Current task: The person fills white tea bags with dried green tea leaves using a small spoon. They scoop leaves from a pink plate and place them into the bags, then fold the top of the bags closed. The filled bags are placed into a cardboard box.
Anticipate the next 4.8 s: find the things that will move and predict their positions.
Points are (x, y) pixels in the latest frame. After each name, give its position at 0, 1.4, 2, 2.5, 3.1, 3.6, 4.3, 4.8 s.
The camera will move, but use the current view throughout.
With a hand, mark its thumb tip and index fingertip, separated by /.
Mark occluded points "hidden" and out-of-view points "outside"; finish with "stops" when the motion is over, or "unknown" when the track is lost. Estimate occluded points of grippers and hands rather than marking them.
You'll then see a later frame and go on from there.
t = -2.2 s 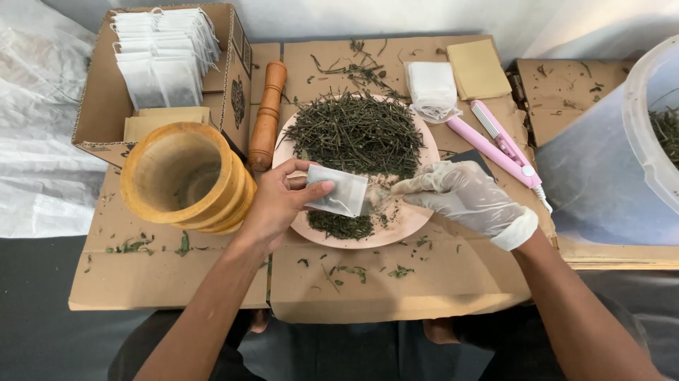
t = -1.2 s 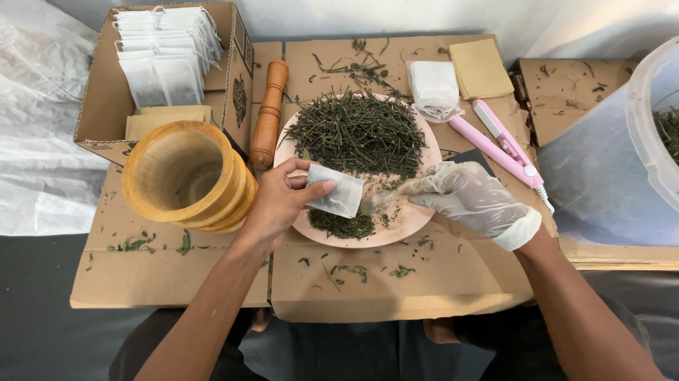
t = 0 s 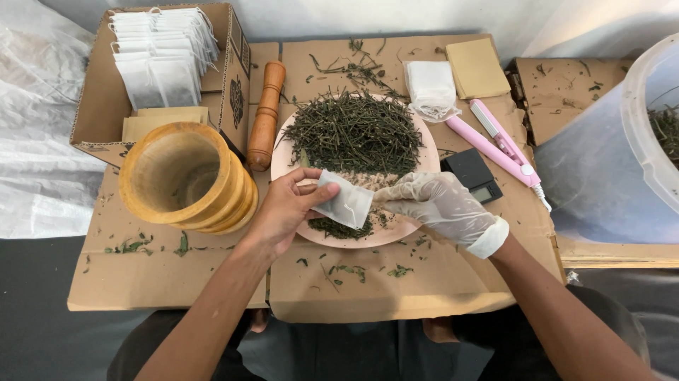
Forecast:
white drawstring tea bag: (344, 200) (344, 205) (346, 207) (347, 207) (332, 195) (337, 199) (337, 180) (383, 191)
small clear plastic spoon: (377, 197) (376, 201) (378, 203) (378, 202) (388, 197) (380, 205) (393, 183) hidden
left hand: (335, 187)/(330, 178) (337, 197)/(329, 180) (338, 200)/(332, 181) (341, 199)/(334, 181) (326, 189)/(319, 170) (332, 192)/(325, 174) (327, 175)/(322, 163) (377, 207)/(374, 201)
right hand: (382, 208)/(377, 192) (382, 221)/(376, 208) (385, 223)/(379, 208) (378, 217)/(374, 200) (397, 207)/(393, 190) (386, 216)/(380, 199) (402, 198)/(395, 181) (381, 183)/(390, 162)

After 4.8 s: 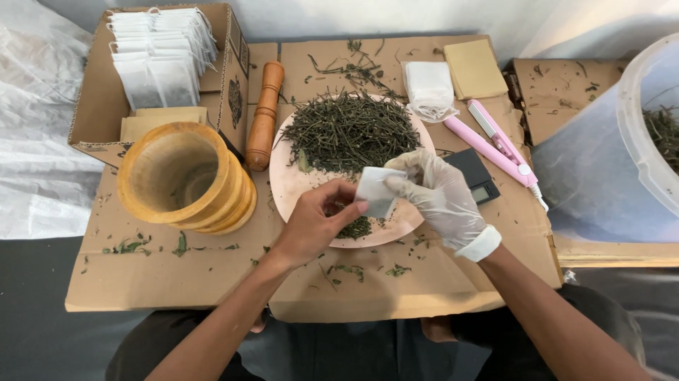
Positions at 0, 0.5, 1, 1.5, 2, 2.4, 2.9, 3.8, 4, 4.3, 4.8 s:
white drawstring tea bag: (379, 190) (364, 186) (369, 181) (376, 186) (370, 177) (363, 182) stops
left hand: (372, 206)/(369, 201) (362, 195)/(357, 195) (367, 200)/(363, 188) (364, 202)/(363, 194) (367, 204)/(364, 194) (370, 213)/(364, 200) (364, 209)/(358, 189) (365, 207)/(360, 197) (368, 204)/(363, 196) stops
right hand: (377, 182)/(385, 161) (351, 212)/(351, 192) (354, 202)/(361, 191) (357, 203)/(366, 189) (359, 199)/(364, 188) (372, 202)/(376, 192) (368, 207)/(370, 195) (361, 206)/(365, 190) (360, 206)/(364, 192) (361, 207)/(368, 199) (356, 213)/(363, 200)

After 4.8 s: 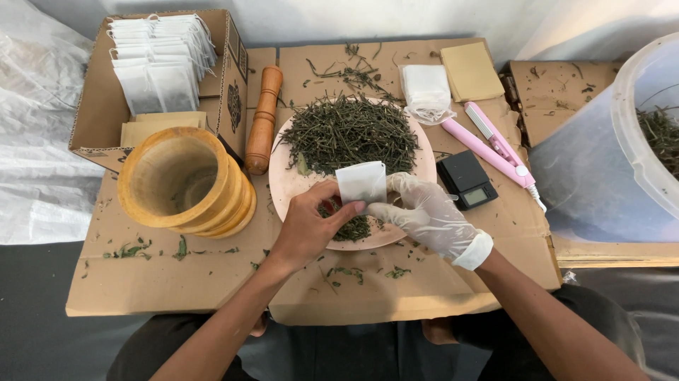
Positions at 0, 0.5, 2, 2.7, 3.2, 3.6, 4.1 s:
white drawstring tea bag: (362, 185) (366, 188) (377, 178) (362, 168) stops
left hand: (366, 202)/(361, 196) (367, 204)/(360, 199) (364, 205)/(360, 196) (350, 199)/(347, 197) stops
right hand: (356, 215)/(363, 202) (362, 211)/(366, 201) (368, 204)/(372, 183) (453, 167)/(460, 151) (491, 187)/(487, 173) (484, 185)/(483, 167) (471, 195)/(471, 172)

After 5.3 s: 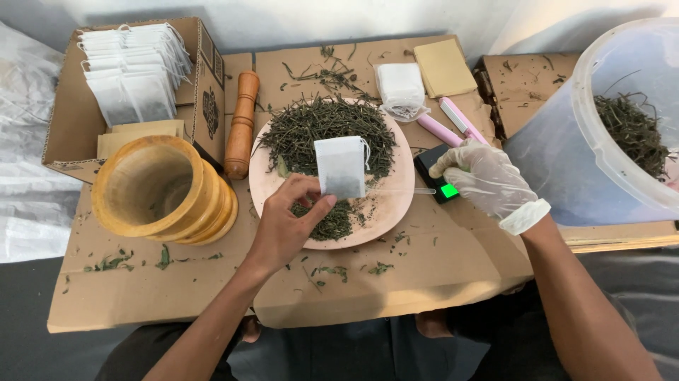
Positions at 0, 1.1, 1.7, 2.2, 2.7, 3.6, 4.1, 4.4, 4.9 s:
white drawstring tea bag: (341, 167) (341, 177) (352, 193) (343, 199) (341, 202) (439, 138) (444, 154) stops
left hand: (333, 198)/(332, 196) (342, 200)/(341, 190) (351, 214)/(338, 216) (341, 200)/(337, 197) (329, 188)/(333, 189) (332, 191)/(333, 192) (333, 195)/(335, 196) (335, 198)/(336, 191) (335, 195)/(336, 190)
right hand: (451, 177)/(435, 174) (339, 203)/(344, 192) (346, 197)/(352, 186) (344, 197)/(351, 184) (346, 193)/(354, 180) (445, 149)/(455, 143) (465, 141)/(490, 132) (462, 148)/(488, 136) (454, 156)/(474, 145)

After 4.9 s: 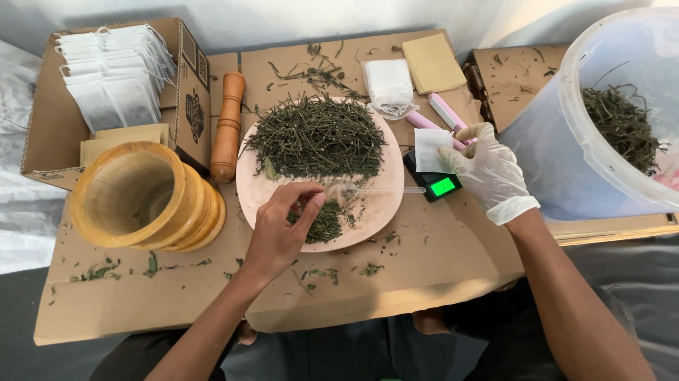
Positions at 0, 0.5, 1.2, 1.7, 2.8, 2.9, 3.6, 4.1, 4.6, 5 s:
white drawstring tea bag: (434, 150) (433, 151) (418, 127) (334, 185) (338, 179) (338, 178) (330, 183) (343, 203) (119, 64) (46, 87)
left hand: (322, 196)/(324, 191) (319, 195)/(324, 190) (319, 193)/(324, 188) (342, 208)/(339, 195) (337, 200)/(333, 196) (335, 199)/(331, 196) (332, 209)/(324, 206) (331, 211)/(329, 213) (146, 68)/(139, 78) (42, 87)/outside
right hand: (444, 153)/(464, 141) (438, 149)/(456, 140) (426, 129)/(438, 96) (354, 187)/(362, 149) (310, 216)/(321, 200) (311, 211)/(322, 195) (328, 208)/(331, 189) (347, 189)/(349, 151) (148, 35)/outside (76, 61)/(87, 74)

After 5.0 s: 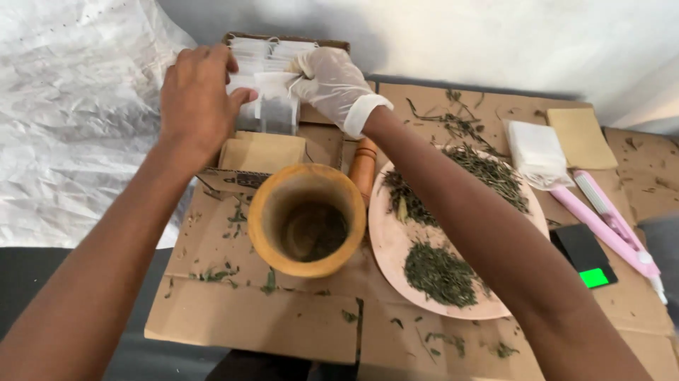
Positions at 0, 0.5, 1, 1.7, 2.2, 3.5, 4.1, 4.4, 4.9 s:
white drawstring tea bag: (276, 102) (262, 103) (269, 109) (267, 111) (270, 107) (327, 115) stops
left hand: (254, 96)/(231, 74) (243, 141)/(254, 154) (254, 144)/(264, 146) (269, 141)/(269, 147) (273, 136)/(270, 139) (516, 217)/(520, 199) (580, 179)/(577, 182) (590, 171)/(591, 178) (582, 176)/(594, 173)
right hand: (294, 81)/(299, 95) (299, 103)/(305, 94) (288, 108)/(298, 100) (284, 95)/(285, 75) (300, 133)/(309, 129) (544, 217)/(538, 211) (586, 200)/(585, 179) (593, 176)/(598, 161) (571, 169)/(607, 162)

